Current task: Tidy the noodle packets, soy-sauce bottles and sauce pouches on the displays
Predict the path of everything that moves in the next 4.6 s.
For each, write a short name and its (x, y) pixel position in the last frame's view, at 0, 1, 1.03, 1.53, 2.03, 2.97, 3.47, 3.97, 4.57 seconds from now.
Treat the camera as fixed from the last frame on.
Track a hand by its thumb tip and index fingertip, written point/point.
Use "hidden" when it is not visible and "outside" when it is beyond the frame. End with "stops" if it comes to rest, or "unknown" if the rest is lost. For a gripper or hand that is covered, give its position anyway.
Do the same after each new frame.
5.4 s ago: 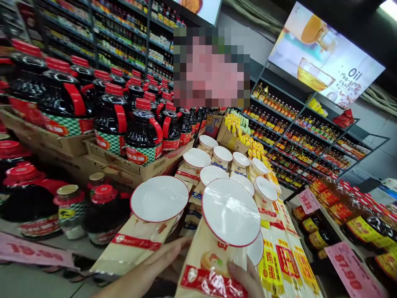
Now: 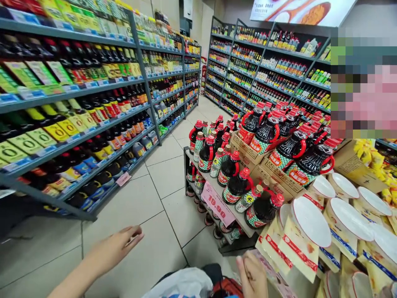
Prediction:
left hand: (144, 232)/(140, 237) (203, 211)/(202, 223) (201, 212)/(200, 224) (174, 239)/(183, 238) outside/(178, 296) (155, 198)/(156, 200) (177, 152)/(179, 154) (187, 153)/(188, 155) (203, 166)/(204, 168)
right hand: (239, 257)/(242, 282) (174, 216)/(177, 215) (172, 217)/(175, 216) (145, 257)/(150, 255) outside (196, 276)/(197, 268) (260, 198)/(276, 202) (268, 188)/(274, 191) (271, 189)/(273, 198)

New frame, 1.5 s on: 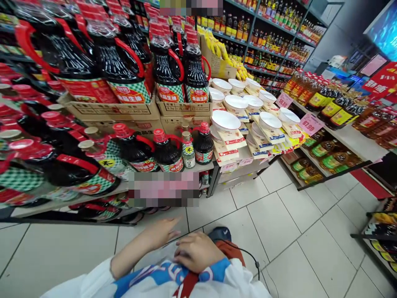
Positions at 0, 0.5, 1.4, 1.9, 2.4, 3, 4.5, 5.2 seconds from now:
red-capped soy-sauce bottle with small bottle attached: (203, 146) (203, 146) (203, 146) (203, 146) (200, 140) (196, 139) (157, 116) (157, 116)
left hand: (176, 232)/(181, 222) (219, 236)/(215, 227) (99, 267)/(105, 265) outside/(1, 227) (21, 204)/(35, 203) (95, 178)/(102, 178) (163, 131)/(160, 128) (158, 137)/(154, 132)
right hand: (173, 263)/(175, 258) (236, 258)/(236, 252) (212, 210)/(208, 209) (193, 133)/(204, 125) (190, 123)/(195, 122) (193, 122)/(200, 127) (178, 134)/(181, 129) (171, 133)/(177, 132)

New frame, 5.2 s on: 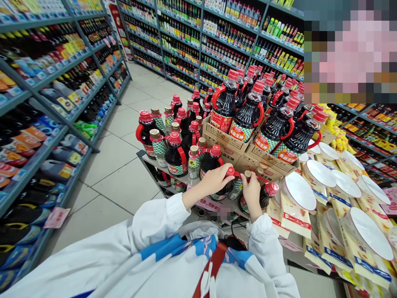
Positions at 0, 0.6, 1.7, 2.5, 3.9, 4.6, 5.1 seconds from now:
red-capped soy-sauce bottle with small bottle attached: (223, 185) (226, 186) (232, 191) (234, 192) (237, 186) (233, 190) (234, 188)
left hand: (233, 176)/(232, 170) (237, 177)/(231, 172) (234, 166)/(234, 161) (229, 169)/(239, 163) (232, 166)/(238, 160) (235, 169)/(238, 161) (231, 169)/(238, 156)
right hand: (242, 174)/(246, 175) (234, 163)/(235, 164) (230, 187)/(241, 175) (230, 184)/(242, 178) (233, 181)/(248, 178) (233, 183)/(249, 177) (238, 189)/(253, 182)

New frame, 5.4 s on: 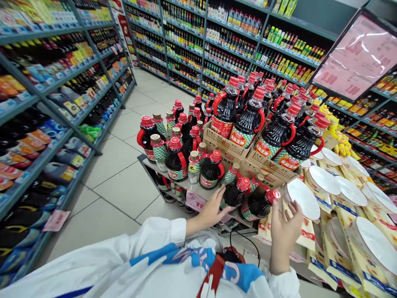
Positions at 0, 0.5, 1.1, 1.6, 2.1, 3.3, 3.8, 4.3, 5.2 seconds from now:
red-capped soy-sauce bottle with small bottle attached: (234, 194) (236, 193) (229, 180) stops
red-capped soy-sauce bottle with small bottle attached: (211, 171) (211, 171) (211, 171) (206, 167) (207, 167) (205, 169) stops
red-capped soy-sauce bottle with small bottle attached: (258, 204) (256, 202) (255, 194) stops
left hand: (228, 203)/(227, 185) (235, 210)/(224, 193) (179, 166)/(185, 163) (196, 163)/(197, 149) (193, 164)/(192, 157) (190, 167)/(189, 162) (188, 168)/(188, 163) stops
right hand: (274, 203)/(292, 200) (262, 196)/(272, 195) (226, 182)/(243, 174) (205, 160)/(219, 156) (207, 161)/(216, 158) (204, 161)/(215, 159) (201, 163)/(209, 155) (199, 162)/(206, 155) (200, 161)/(213, 158)

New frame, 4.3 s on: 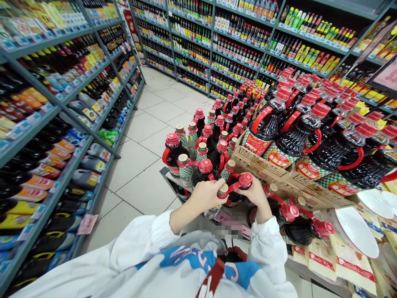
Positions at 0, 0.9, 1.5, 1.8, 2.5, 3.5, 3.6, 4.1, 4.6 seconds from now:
red-capped soy-sauce bottle with small bottle attached: (237, 191) (237, 193) (237, 194) (235, 193) (236, 196) (244, 202) stops
left hand: (224, 194)/(222, 188) (222, 195)/(219, 189) (221, 195)/(219, 189) (222, 195)/(219, 190) (222, 192)/(220, 186) (231, 190)/(233, 182) (234, 189)/(235, 181) (236, 180)/(245, 173) (241, 178)/(251, 177)
right hand: (235, 188)/(240, 177) (235, 185)/(247, 180) (233, 195)/(249, 178) (228, 192)/(248, 185) (242, 202)/(245, 182) (258, 206)/(251, 190) (259, 207)/(251, 190) (244, 196)/(260, 190) (245, 198)/(259, 191)

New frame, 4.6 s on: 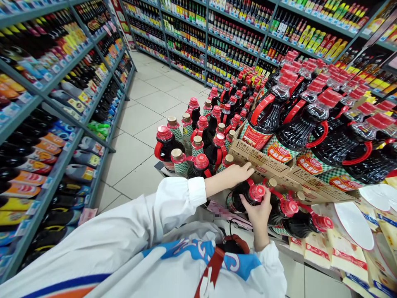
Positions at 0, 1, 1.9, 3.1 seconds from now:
red-capped soy-sauce bottle with small bottle attached: (279, 210) (279, 210) (284, 234) (278, 224)
left hand: (239, 174)/(250, 172) (244, 217)/(243, 186) (248, 218)/(243, 187) unknown
right hand: (243, 194)/(258, 187) (280, 238)/(304, 242) (278, 220)/(287, 209) (328, 241)/(338, 224)

